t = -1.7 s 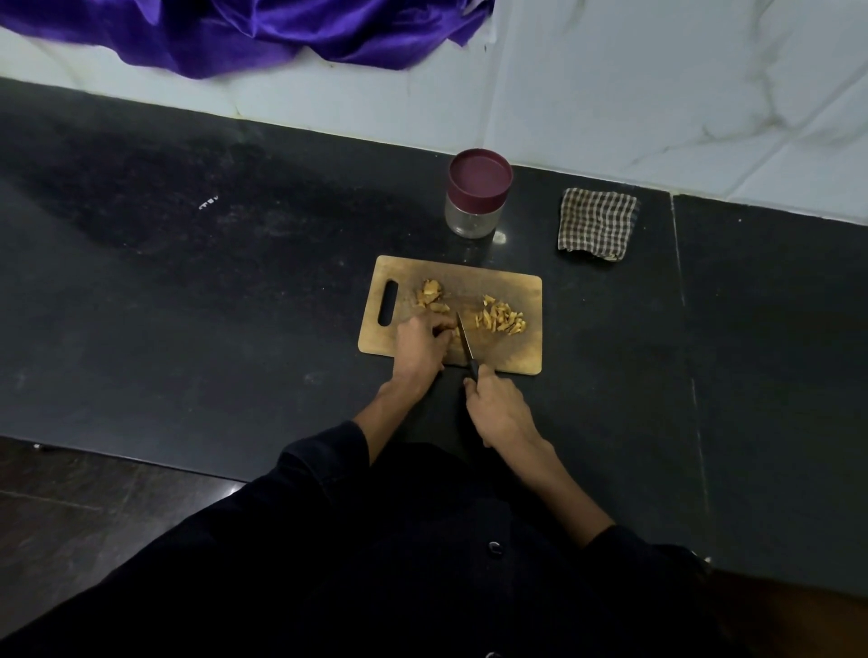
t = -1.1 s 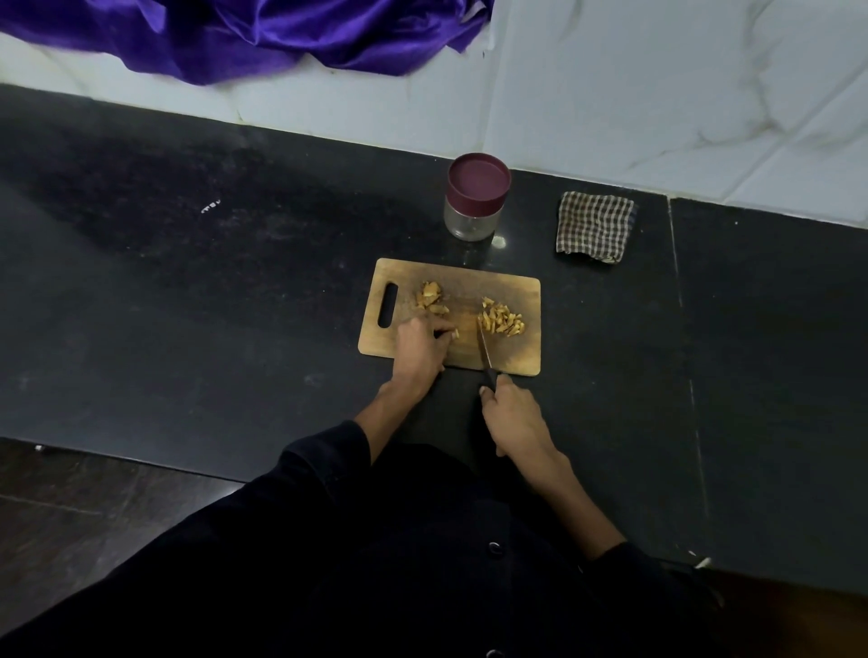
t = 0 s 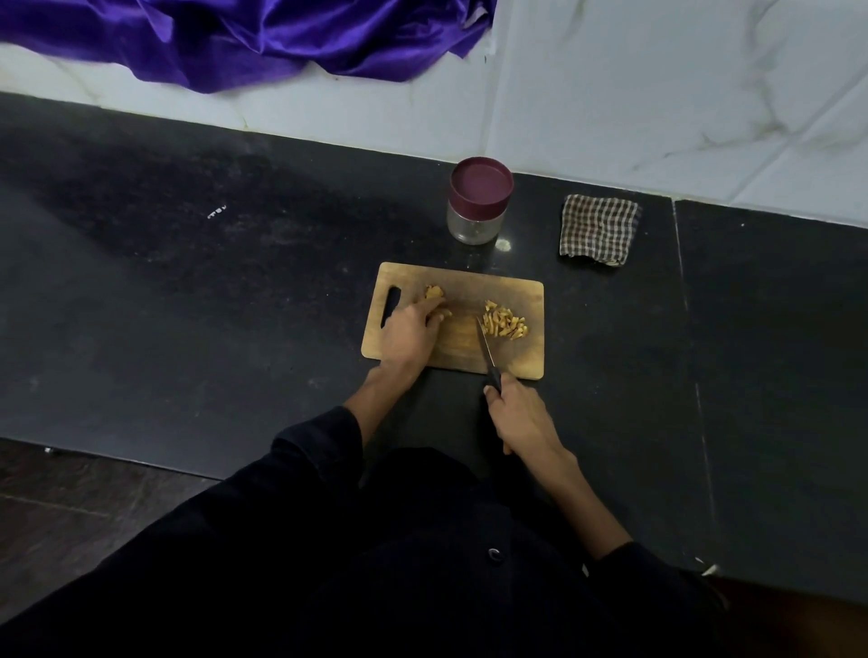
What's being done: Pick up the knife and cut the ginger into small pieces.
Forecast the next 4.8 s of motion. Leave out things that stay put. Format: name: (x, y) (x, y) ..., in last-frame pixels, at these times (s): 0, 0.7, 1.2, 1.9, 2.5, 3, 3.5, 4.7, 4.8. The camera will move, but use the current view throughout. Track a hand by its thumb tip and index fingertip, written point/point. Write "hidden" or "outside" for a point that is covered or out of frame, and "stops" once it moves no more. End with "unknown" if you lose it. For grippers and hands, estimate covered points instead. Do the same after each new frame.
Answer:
black-handled knife: (490, 361) (489, 363) (489, 363) (480, 356) (472, 359) (478, 367) (470, 368) (496, 355) (493, 355)
ginger slice: (445, 313) (452, 321) (447, 325) (452, 327) (456, 325) (457, 330) (454, 324) hidden hidden
left hand: (440, 313)/(442, 301) (450, 326)/(459, 322) (443, 333)/(445, 317) (453, 340)/(451, 321) (455, 342)/(462, 337) (460, 343)/(460, 342) (440, 334)/(444, 325) (431, 332)/(437, 320) (432, 324)/(436, 316)
right hand: (488, 384)/(493, 390) (488, 385)/(494, 391) (485, 386)/(491, 392) (478, 377)/(485, 388) (475, 387)/(483, 389) (487, 393)/(493, 398) (471, 397)/(478, 405) (494, 381)/(498, 386) (491, 382)/(495, 387)

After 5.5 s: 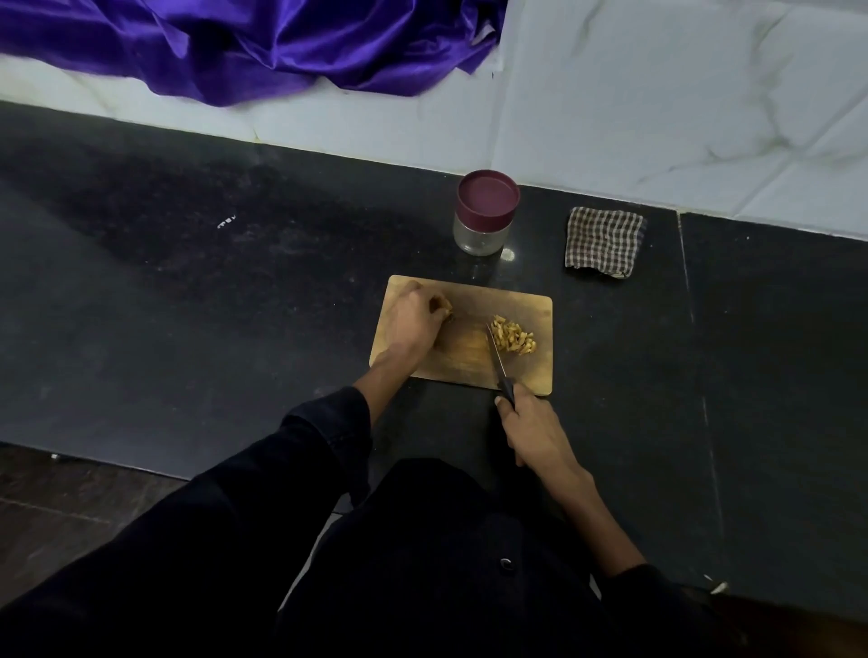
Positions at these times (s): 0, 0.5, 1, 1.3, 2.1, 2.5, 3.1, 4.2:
black-handled knife: (499, 368) (500, 367) (495, 369) (488, 369) (491, 373) (484, 363) (479, 370) (494, 361)
ginger slice: (443, 309) (457, 329) (463, 340) (465, 342) (466, 341) (463, 340) (464, 342) hidden
left hand: (444, 311)/(445, 307) (455, 332)/(456, 326) (460, 349)/(455, 332) (462, 345)/(461, 335) (462, 342)/(463, 335) (454, 345)/(459, 334) (448, 353)/(464, 343) (441, 348)/(452, 333)
right hand: (497, 394)/(500, 401) (497, 395)/(500, 400) (496, 397)/(498, 397) (486, 392)/(492, 396) (490, 397)/(497, 403) (480, 387)/(487, 393) (480, 397)/(487, 402) (491, 389)/(497, 396)

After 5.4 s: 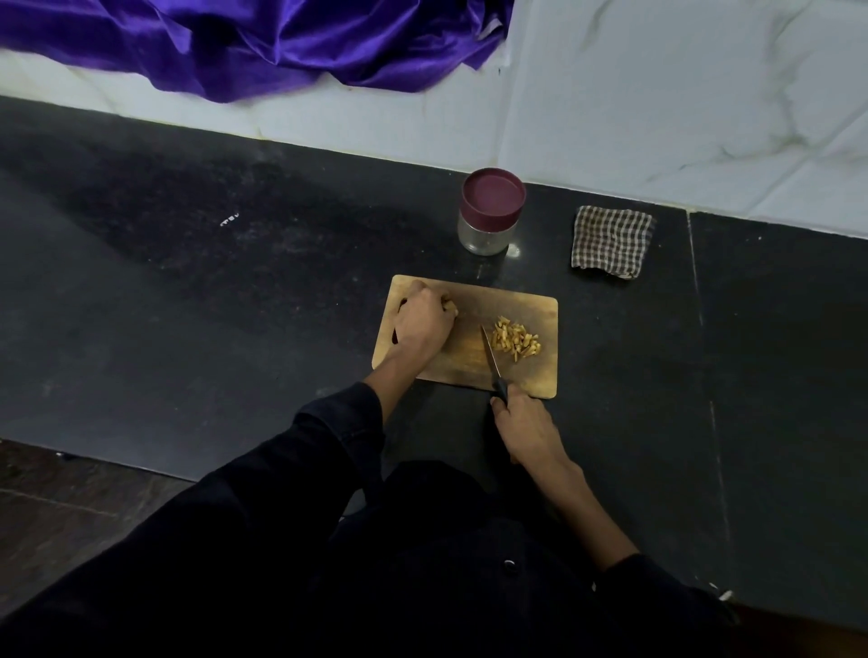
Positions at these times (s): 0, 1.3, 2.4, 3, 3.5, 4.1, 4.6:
black-handled knife: (495, 368) (495, 369) (482, 363) (483, 372) (486, 366) (475, 358) (474, 367)
ginger slice: (452, 309) (459, 307) (466, 340) stops
left hand: (451, 307)/(447, 302) (452, 298)/(456, 307) (463, 346)/(463, 324) (465, 345)/(466, 332) stops
right hand: (494, 395)/(499, 398) (493, 394)/(497, 396) (481, 385)/(487, 396) (481, 404)/(491, 409) (480, 390)/(486, 400) (473, 381)/(475, 396) (471, 394)/(476, 409)

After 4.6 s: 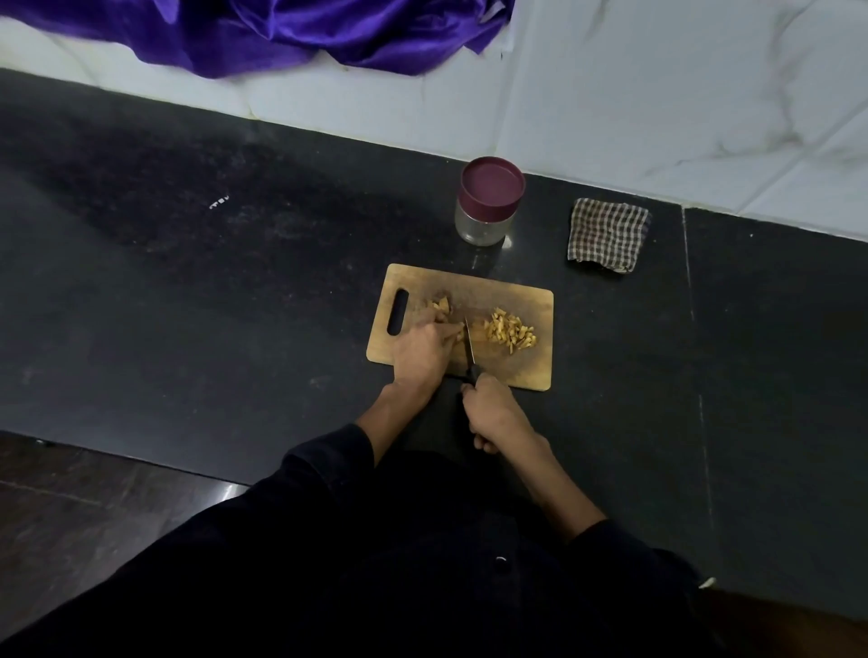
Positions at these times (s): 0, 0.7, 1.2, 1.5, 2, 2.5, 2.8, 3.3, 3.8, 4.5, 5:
black-handled knife: (469, 358) (472, 366) (475, 361) (482, 357) (460, 368) (491, 360) (490, 361) (489, 360) (489, 360) (478, 361) (474, 355)
ginger slice: hidden hidden hidden hidden hidden (436, 309) (435, 308) (432, 311) (463, 341) stops
left hand: (456, 335)/(459, 328) (455, 336)/(459, 333) (456, 336)/(458, 330) (457, 336)/(459, 329) (439, 337)/(446, 328) (434, 314)/(434, 302) (433, 315)/(435, 298) (425, 309)/(429, 304) (457, 328)/(465, 320) (456, 342)/(460, 332) (455, 342)/(459, 334)
right hand: (466, 385)/(471, 400) (465, 387)/(465, 406) (474, 385)/(476, 397) (480, 380)/(487, 392) (459, 390)/(468, 399) (484, 385)/(489, 394) (482, 385)/(488, 393) (484, 387)/(490, 395) (484, 385)/(490, 393) (474, 377)/(478, 391) (474, 377)/(480, 387)

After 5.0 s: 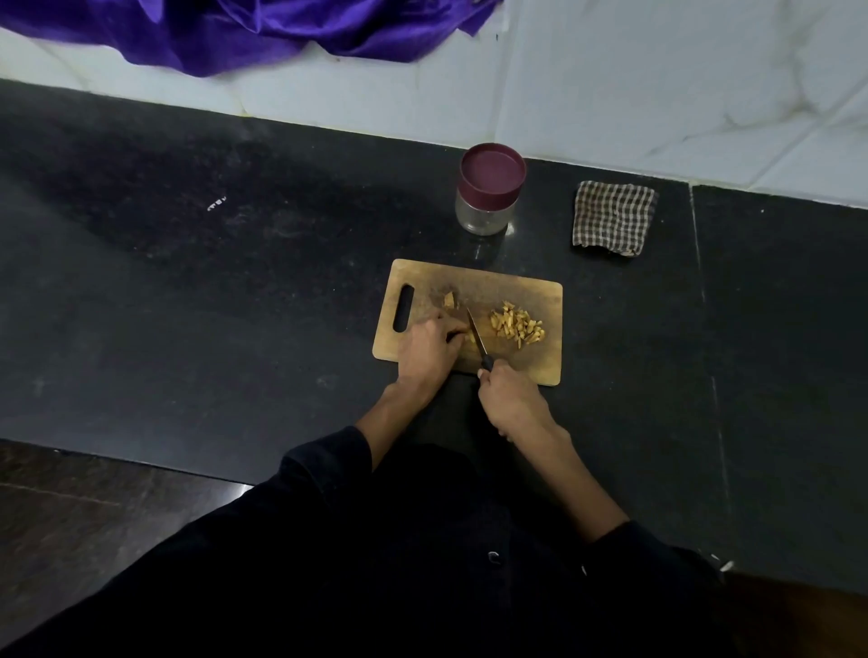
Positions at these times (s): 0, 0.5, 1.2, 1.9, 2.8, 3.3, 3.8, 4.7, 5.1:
black-handled knife: (481, 347) (482, 354) (478, 347) (480, 351) (478, 348) (479, 355) (485, 354) (502, 358) (494, 340)
left hand: (461, 335)/(465, 327) (463, 336)/(466, 328) (462, 337)/(463, 331) (464, 337)/(465, 332) (460, 337)/(462, 330) (462, 336)/(463, 330) (444, 332)/(452, 326) (426, 329)/(431, 320) (439, 309)/(435, 291)
right hand: (481, 369)/(488, 379) (482, 379)/(489, 389) (478, 371)/(485, 383) (480, 374)/(488, 389) (476, 371)/(485, 385) (478, 377)/(486, 387) (480, 375)/(486, 390) (500, 377)/(507, 385) (491, 359)/(498, 375)

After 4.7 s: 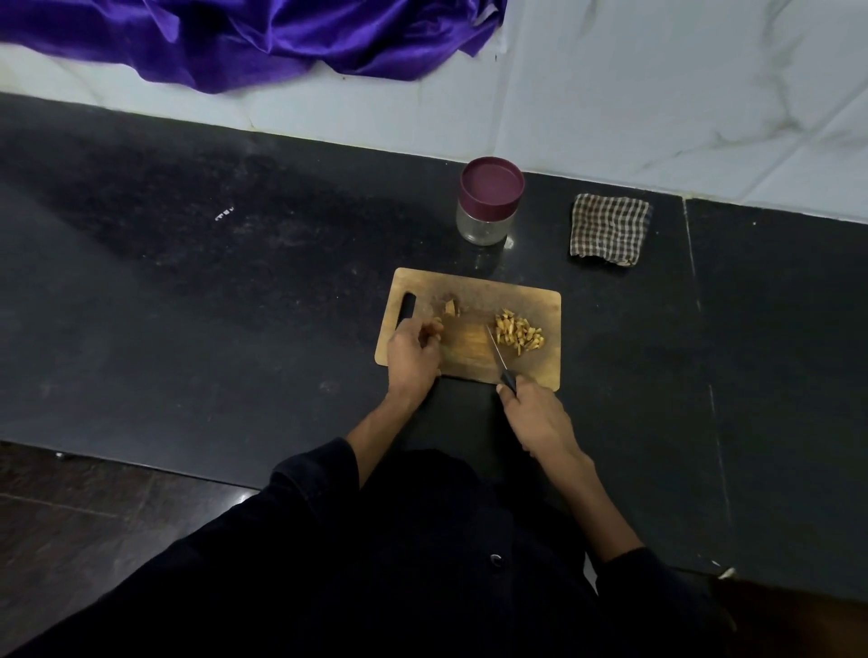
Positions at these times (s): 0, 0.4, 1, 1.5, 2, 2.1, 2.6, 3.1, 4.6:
black-handled knife: (502, 364) (494, 346) (499, 345) (498, 349) (479, 355) (478, 354) (477, 357) (479, 363) (473, 355)
ginger slice: (450, 308) (450, 308) (447, 305) (461, 336) (463, 341) stops
left hand: (427, 335)/(432, 326) (440, 316)/(436, 299) (446, 303)/(448, 299) (459, 331)/(461, 322) (461, 345)/(462, 333) stops
right hand: (500, 383)/(507, 391) (491, 365)/(497, 380) (494, 364)/(496, 380) (493, 367)/(497, 381) (477, 378)/(484, 392) (476, 378)/(483, 392) (476, 376)/(483, 389) (477, 386)/(484, 399) (471, 374)/(478, 386)

